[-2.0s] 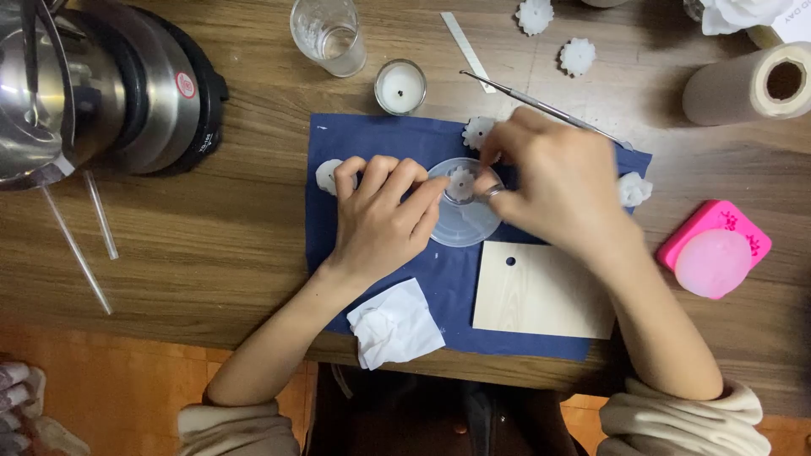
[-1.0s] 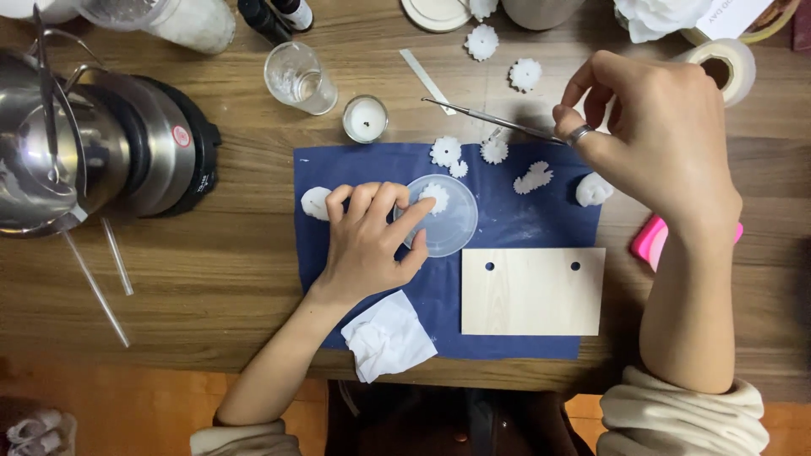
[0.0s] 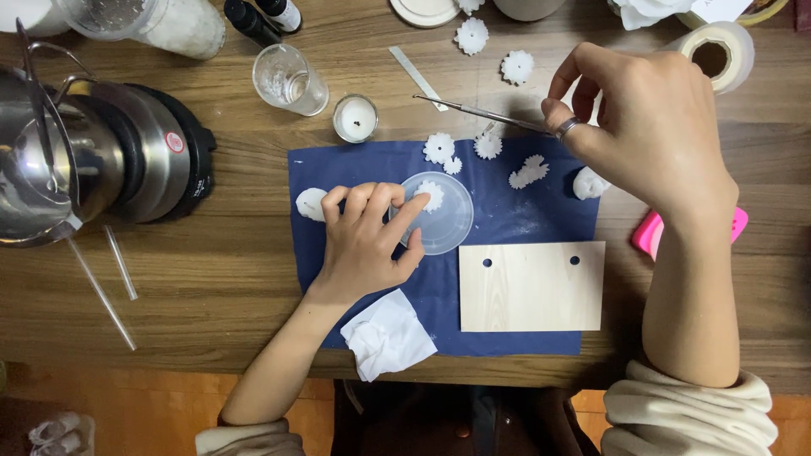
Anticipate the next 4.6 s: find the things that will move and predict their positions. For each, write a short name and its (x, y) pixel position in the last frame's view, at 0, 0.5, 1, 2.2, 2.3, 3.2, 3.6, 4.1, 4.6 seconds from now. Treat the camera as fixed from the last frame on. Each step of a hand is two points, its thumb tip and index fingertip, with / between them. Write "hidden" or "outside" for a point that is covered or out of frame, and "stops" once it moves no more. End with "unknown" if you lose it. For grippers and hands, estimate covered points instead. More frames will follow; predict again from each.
large white wax flower: (438, 147) (438, 147) (438, 147) (433, 218) (424, 224) (429, 223) (441, 219) (451, 229) (450, 226)
left hand: (411, 225)/(421, 199) (386, 211)/(411, 217) (386, 214)/(410, 218) (426, 252)/(424, 211) (428, 250)/(422, 213) (425, 240)/(420, 222) (435, 236)/(432, 217) (442, 238)/(432, 227) (436, 231)/(427, 237)
right hand: (568, 113)/(565, 108) (551, 87)/(558, 79) (512, 99)/(531, 48) (440, 236)/(437, 205) (434, 235)/(431, 212) (442, 217)/(447, 213) (456, 218)/(462, 207) (463, 225)/(481, 220) (462, 223)/(479, 218)

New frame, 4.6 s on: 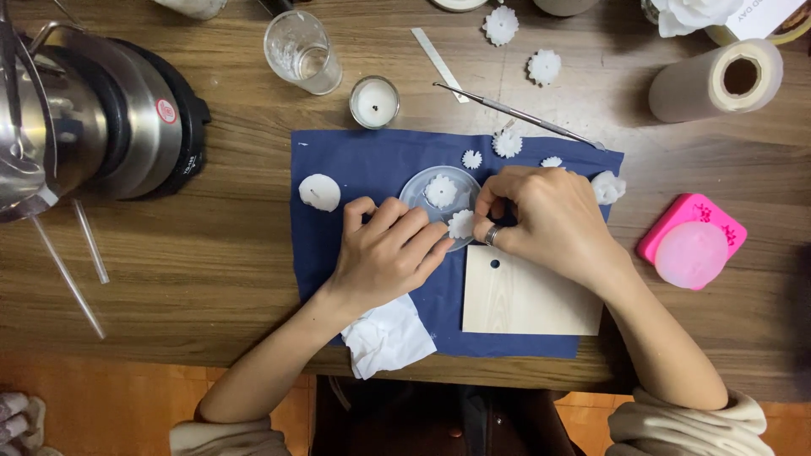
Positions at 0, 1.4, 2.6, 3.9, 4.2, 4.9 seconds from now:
left hand: (448, 230)/(439, 235) (433, 228)/(443, 234) (432, 226)/(439, 238) (424, 219)/(437, 225) (426, 218)/(427, 228) (403, 220)/(423, 222)
right hand: (475, 222)/(492, 218) (471, 218)/(487, 218) (472, 218)/(488, 218) (468, 220)/(484, 221) (502, 195)/(518, 196) (545, 153)/(558, 143)

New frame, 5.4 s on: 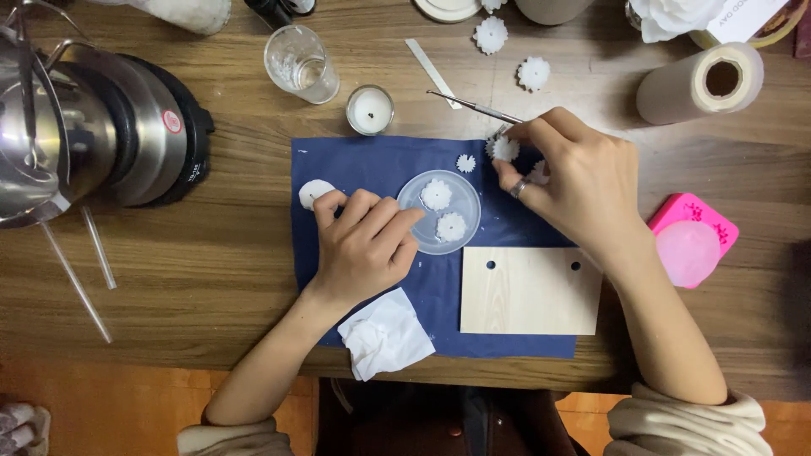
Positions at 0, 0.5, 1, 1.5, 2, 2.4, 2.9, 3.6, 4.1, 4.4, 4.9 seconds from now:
medium white wax flower: (503, 148) (470, 186) (431, 231) (426, 235) (422, 232) (421, 228) (414, 223) (414, 225) (415, 222) stops
left hand: (391, 218)/(416, 219) (429, 229)/(423, 229) (425, 226)/(423, 232) (422, 221)/(417, 236) (414, 220)/(415, 232) (415, 220)/(414, 228) (411, 213)/(406, 222) (399, 204)/(401, 205) (399, 202)/(399, 205) (394, 199)/(393, 210) (405, 213)/(409, 217)
right hand: (501, 160)/(518, 142) (434, 230)/(428, 225) (441, 234)/(444, 225) (435, 238)/(443, 229) (431, 240)/(443, 230) (443, 217)/(453, 219) (435, 221)/(442, 212) (433, 235)/(446, 224) (430, 232)/(444, 222) (465, 203)/(465, 197) (517, 178)/(519, 166)

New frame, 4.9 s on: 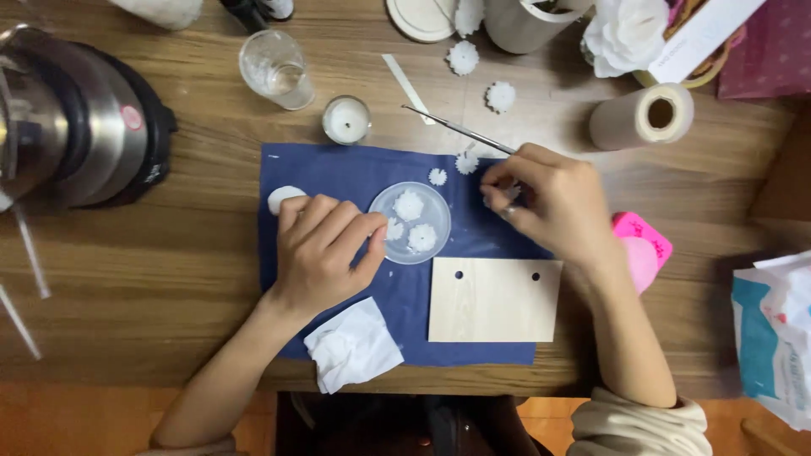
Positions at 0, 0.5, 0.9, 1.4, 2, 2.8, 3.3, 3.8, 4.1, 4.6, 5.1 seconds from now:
small white wax flower: (437, 176) (443, 181) (450, 177) (411, 240) (430, 222) (402, 254) stops
left hand: (380, 223)/(384, 228) (380, 224)/(385, 226) (383, 225)/(387, 227) (410, 244)/(409, 227) (406, 237)/(407, 218) (385, 223)/(393, 216) (376, 218)/(388, 218) (382, 220)/(391, 222) (381, 219)/(390, 221) (390, 224)/(397, 222) (397, 271)/(402, 265)
right hand: (487, 194)/(488, 183) (454, 194)/(450, 176) (459, 177)/(460, 177) (418, 235)/(420, 237) (440, 229)/(442, 217) (416, 262)/(420, 253) (560, 178)/(575, 192) (521, 162)/(524, 173) (510, 166)/(520, 186) (509, 230)/(510, 241) (424, 266)/(421, 273)

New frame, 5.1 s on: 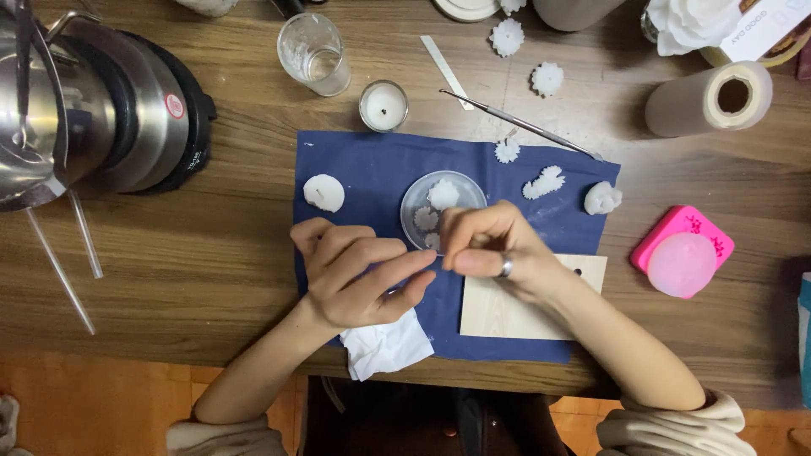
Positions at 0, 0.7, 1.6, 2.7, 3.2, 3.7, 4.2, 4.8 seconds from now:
left hand: (426, 266)/(432, 259) (418, 244)/(431, 245) (414, 245)/(420, 249) (433, 269)/(404, 234) (429, 266)/(393, 229) (416, 271)/(382, 234) (393, 225)/(407, 236) (386, 229)/(380, 268)
right hand: (454, 261)/(451, 267) (431, 258)/(430, 249) (428, 256)/(426, 254) (462, 238)/(435, 258) (438, 250)/(434, 251) (465, 251)/(452, 258) (545, 152)/(528, 158) (501, 164)/(514, 147)

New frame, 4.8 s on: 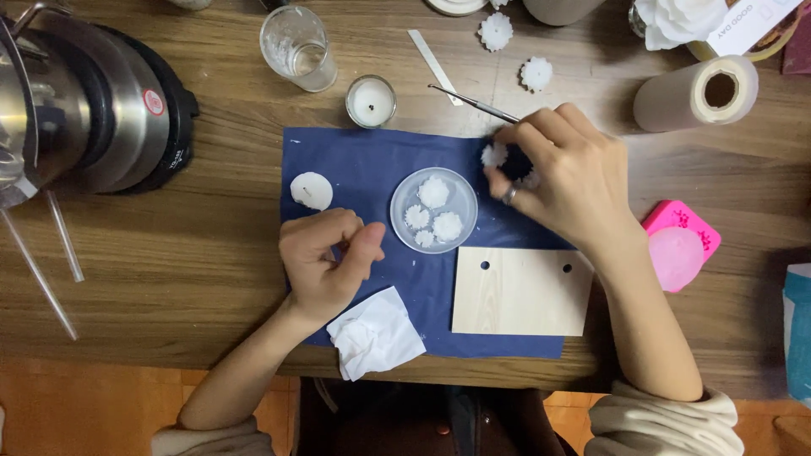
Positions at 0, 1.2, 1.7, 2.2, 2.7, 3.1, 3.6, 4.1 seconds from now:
medium notched white wax flower: (494, 155) hidden hidden hidden hidden (406, 214) (427, 231) (434, 250)
medium white wax flower: hidden hidden hidden (547, 169) (484, 236) (448, 214) (431, 227) (439, 246)
small notched white wax flower: hidden (519, 189) (504, 174) (487, 158) stops
left hand: (377, 225)/(371, 266) (398, 219)/(415, 216) (417, 232)/(423, 249) (399, 218)/(408, 236) (405, 219)/(424, 218) (405, 228)/(423, 189) (432, 244)/(439, 203) (436, 255)/(441, 229)
right hand: (492, 159)/(505, 142) (545, 189)/(545, 186) (514, 176)/(503, 171) (546, 194)/(548, 156) (493, 252)/(481, 233) (459, 229)/(457, 203) (443, 235)/(444, 217) (444, 246)/(449, 231)

